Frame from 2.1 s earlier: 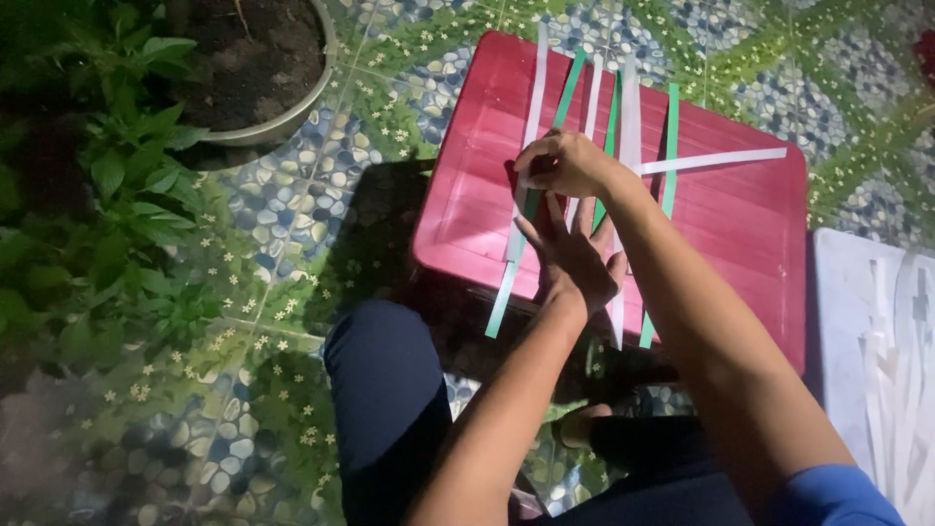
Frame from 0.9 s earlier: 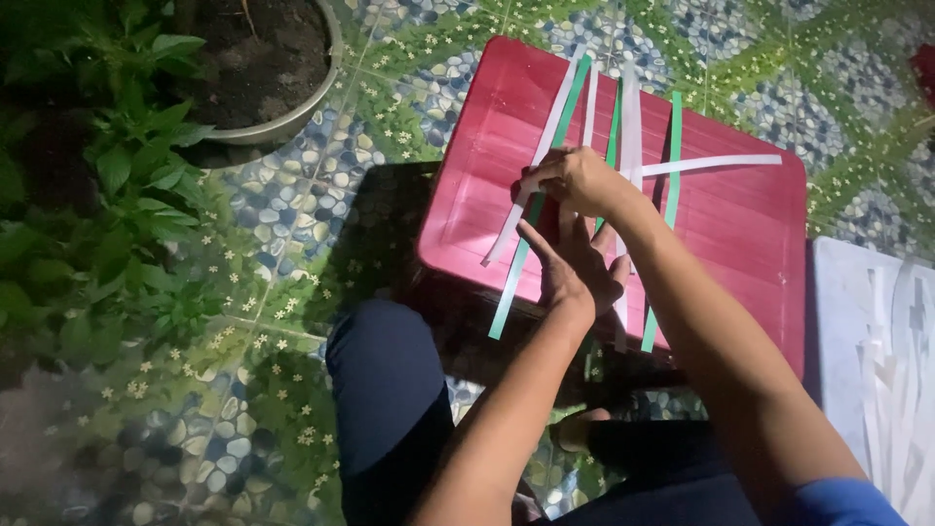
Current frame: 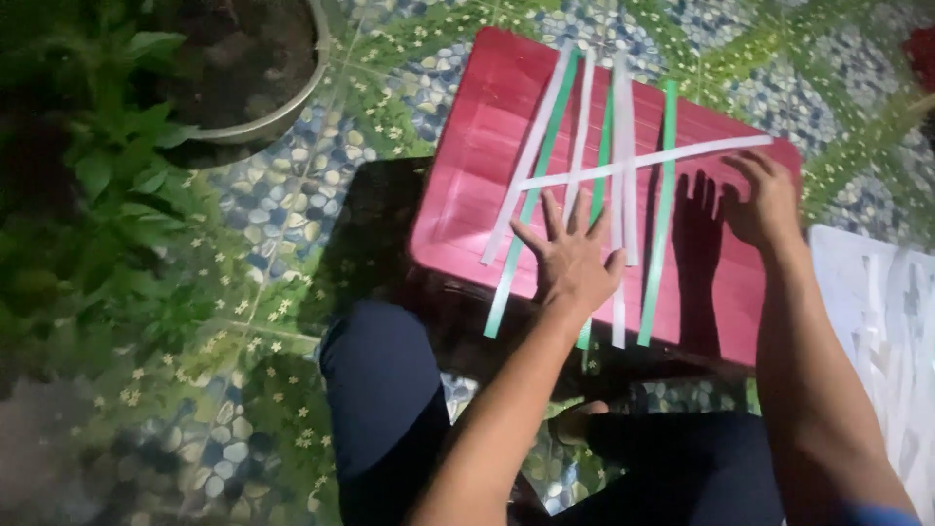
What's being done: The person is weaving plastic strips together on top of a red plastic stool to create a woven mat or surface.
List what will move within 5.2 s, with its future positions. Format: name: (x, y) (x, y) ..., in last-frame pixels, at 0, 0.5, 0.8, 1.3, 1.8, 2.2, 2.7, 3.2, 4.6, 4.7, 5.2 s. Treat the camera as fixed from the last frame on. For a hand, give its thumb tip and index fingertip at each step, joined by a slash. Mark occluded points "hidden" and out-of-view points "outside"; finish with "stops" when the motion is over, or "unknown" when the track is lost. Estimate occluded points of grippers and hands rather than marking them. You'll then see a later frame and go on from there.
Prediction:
white plastic strip: (646, 159) (659, 172) (654, 195) (655, 207) (659, 205) stops
white plastic strip: (630, 164) (630, 164) (630, 164) (630, 164) (630, 164) (636, 173) (673, 231) (665, 366) (646, 200) stops
right hand: (731, 186)/(723, 156) (668, 172)/(661, 166) (667, 204)/(655, 192) (668, 215)/(655, 202) (672, 217)/(666, 198) (634, 227)/(642, 227) (675, 295)/(669, 310) (671, 449)/(661, 456) (621, 304)/(625, 275) (623, 300)/(625, 275) (650, 300)/(648, 278)

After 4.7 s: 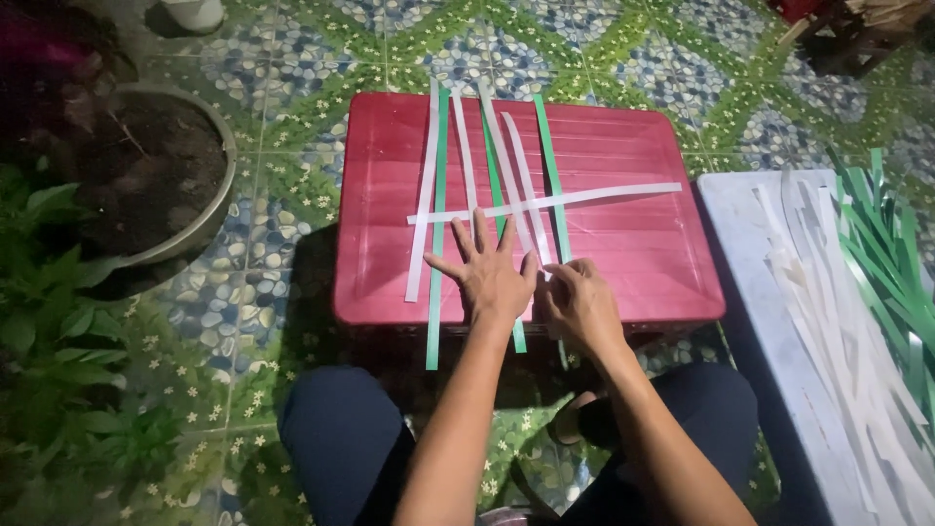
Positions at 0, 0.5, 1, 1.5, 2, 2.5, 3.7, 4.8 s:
white plastic strip: (530, 203) (530, 204) (530, 204) (531, 205) (546, 203) (546, 220) (601, 191) (601, 195)
green plastic strip: (560, 215) (563, 215) (569, 215) (581, 212) stops
right hand: (548, 295)/(543, 272) (571, 288)/(563, 269) (568, 252)/(562, 231) (543, 269)/(539, 247) (568, 259)/(564, 245) (595, 287)/(589, 271) (620, 242)/(622, 234) (545, 228)/(551, 211)

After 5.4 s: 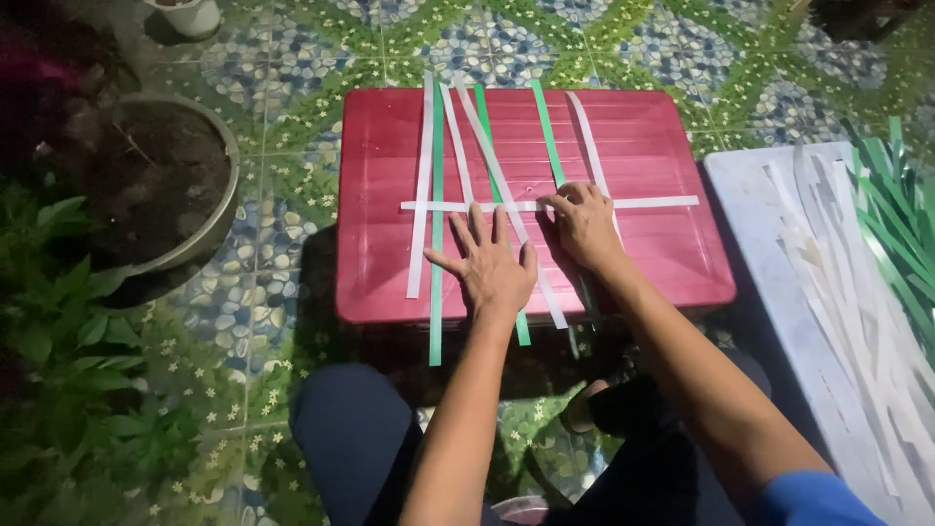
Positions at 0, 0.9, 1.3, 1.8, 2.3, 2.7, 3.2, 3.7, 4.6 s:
green plastic strip: (560, 184) (560, 184) (560, 184) (560, 184) (560, 184) (578, 209) stops
left hand: (526, 245)/(500, 210) (528, 244)/(505, 209) (528, 241)/(507, 210) (523, 240)/(506, 210) (524, 244)/(517, 211) (524, 244)/(518, 211) (522, 240)/(512, 208) (506, 226)/(481, 199) (475, 227)/(477, 204)
right hand: (558, 215)/(539, 203) (576, 218)/(560, 196) (613, 257)/(612, 224) (585, 234)/(591, 204) (571, 240)/(578, 216) (578, 236)/(583, 211) (547, 262)/(552, 228) (526, 298)/(524, 261) (496, 307)/(516, 275)

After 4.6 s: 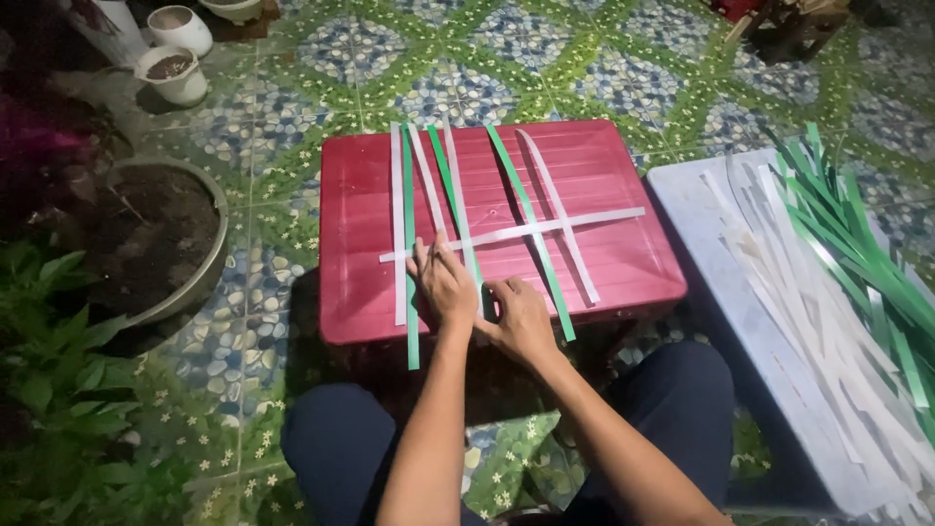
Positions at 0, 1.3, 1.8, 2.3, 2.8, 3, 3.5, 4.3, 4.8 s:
white plastic strip: (561, 215) (554, 212) (547, 209) (538, 207) stops
green plastic strip: (533, 229) (533, 229) (532, 230) (532, 230) (532, 230) (532, 230) (518, 230) (507, 240) (507, 240)
white plastic strip: (465, 231) (484, 225) stops
left hand: (444, 249)/(445, 229) (501, 267)/(504, 243) (503, 271)/(504, 244) (503, 269)/(504, 242) (504, 268)/(505, 241) (503, 268)/(504, 242) (504, 268)/(505, 241) (509, 271)/(511, 242) (518, 266)/(516, 236)
right hand: (469, 321)/(486, 290) (548, 285)/(551, 273) (552, 273)/(558, 260) (544, 265)/(543, 247) (554, 264)/(551, 246) (556, 257)/(553, 238) (532, 281)/(521, 264) (618, 269)/(621, 252) (903, 339)/(928, 332)

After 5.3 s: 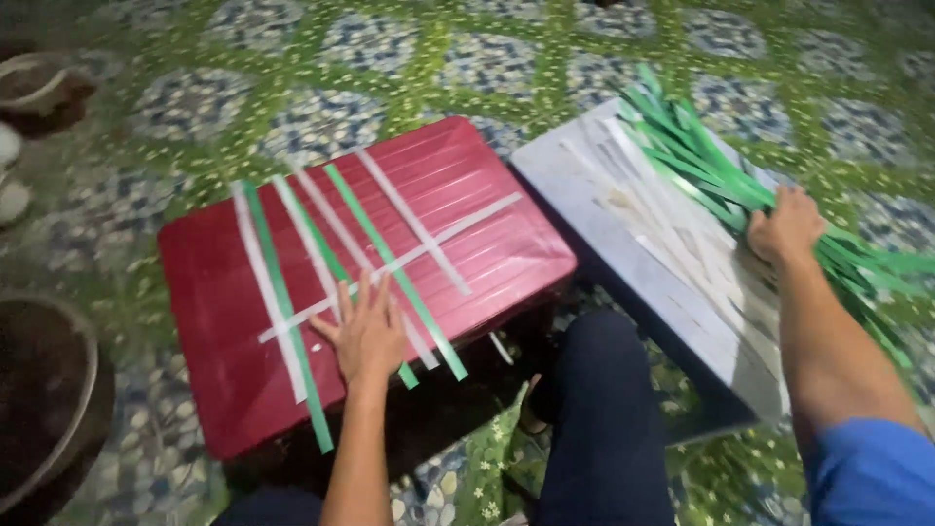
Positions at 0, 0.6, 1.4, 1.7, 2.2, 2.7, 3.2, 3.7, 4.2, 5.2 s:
green plastic strip: hidden (775, 222) (760, 208) (660, 196) (503, 235) (374, 276) (278, 304) (443, 226) (478, 216) (471, 222)
left hand: (394, 300)/(385, 269) (392, 304)/(387, 275) (389, 303)/(386, 273) (385, 303)/(375, 275) (382, 310)/(378, 279) (284, 377)/(268, 348) (218, 428)/(193, 405) (323, 326)/(314, 294) (375, 309)/(371, 279) (373, 307)/(371, 277)
right hand: (754, 208)/(781, 190) (746, 211)/(753, 203) (740, 217)/(734, 199) (637, 191)/(619, 171) (448, 239)/(438, 228) (311, 301)/(303, 290) (210, 344)/(197, 332) (377, 252)/(359, 227) (411, 238)/(407, 236) (459, 226)/(447, 221)

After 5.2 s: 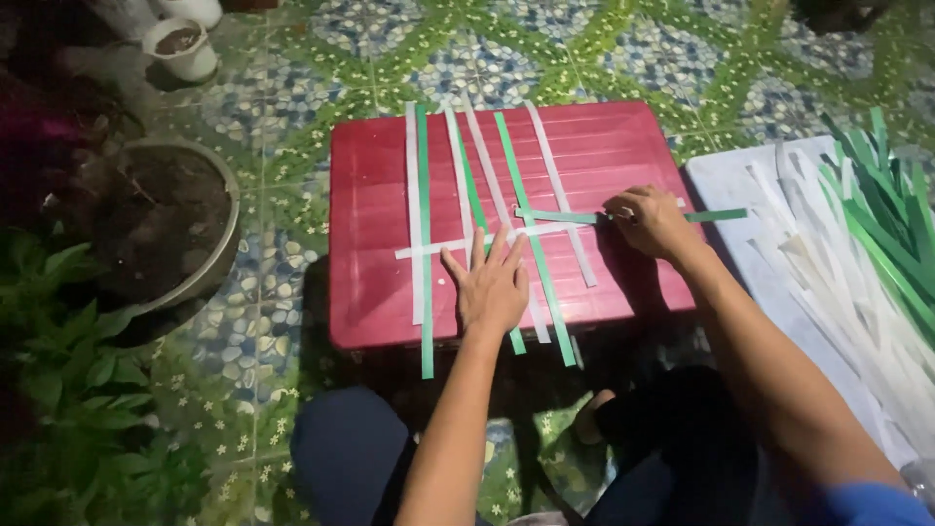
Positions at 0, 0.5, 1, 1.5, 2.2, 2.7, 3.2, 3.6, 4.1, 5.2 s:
green plastic strip: (631, 218) (637, 207) (628, 190) (612, 192) (609, 195) (608, 195) (606, 196) (608, 197) (605, 196) (599, 199)
right hand: (616, 218)/(606, 209) (607, 215)/(600, 209) (605, 194)/(595, 190) (594, 200)/(586, 192) (589, 199)/(575, 193) (587, 199)/(574, 193) (587, 199)/(575, 193) (588, 201)/(575, 195) (586, 205)/(574, 198) (573, 217)/(558, 200)

